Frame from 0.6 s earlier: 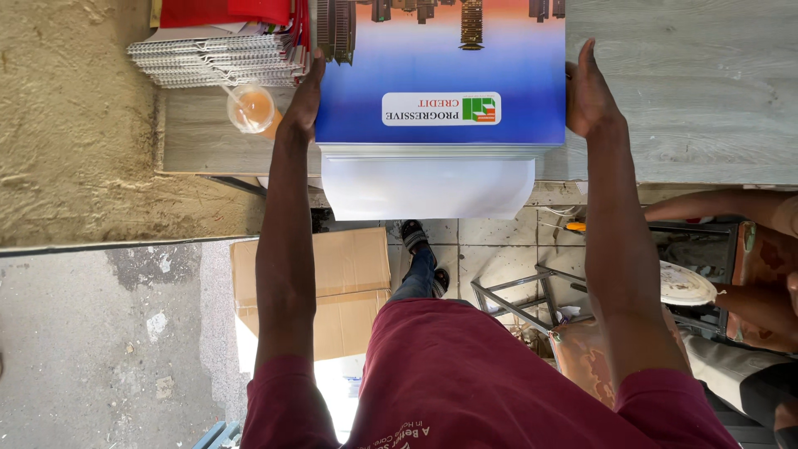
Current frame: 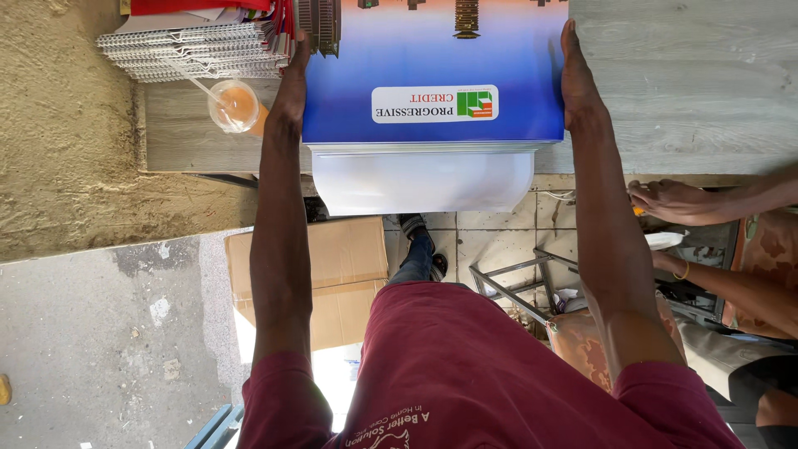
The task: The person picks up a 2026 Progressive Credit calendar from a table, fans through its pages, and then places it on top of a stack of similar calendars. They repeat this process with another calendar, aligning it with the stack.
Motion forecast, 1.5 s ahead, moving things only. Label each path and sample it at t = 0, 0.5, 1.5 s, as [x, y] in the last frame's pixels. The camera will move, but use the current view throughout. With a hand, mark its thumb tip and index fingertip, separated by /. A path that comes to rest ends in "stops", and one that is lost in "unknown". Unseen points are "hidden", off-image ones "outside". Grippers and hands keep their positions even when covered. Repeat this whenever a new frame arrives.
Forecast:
left hand: [296, 33]/[310, 37] [293, 27]/[322, 45] [291, 23]/[298, 21]
right hand: [573, 22]/[565, 24] [590, 1]/[535, 40] [580, 6]/[519, 24]

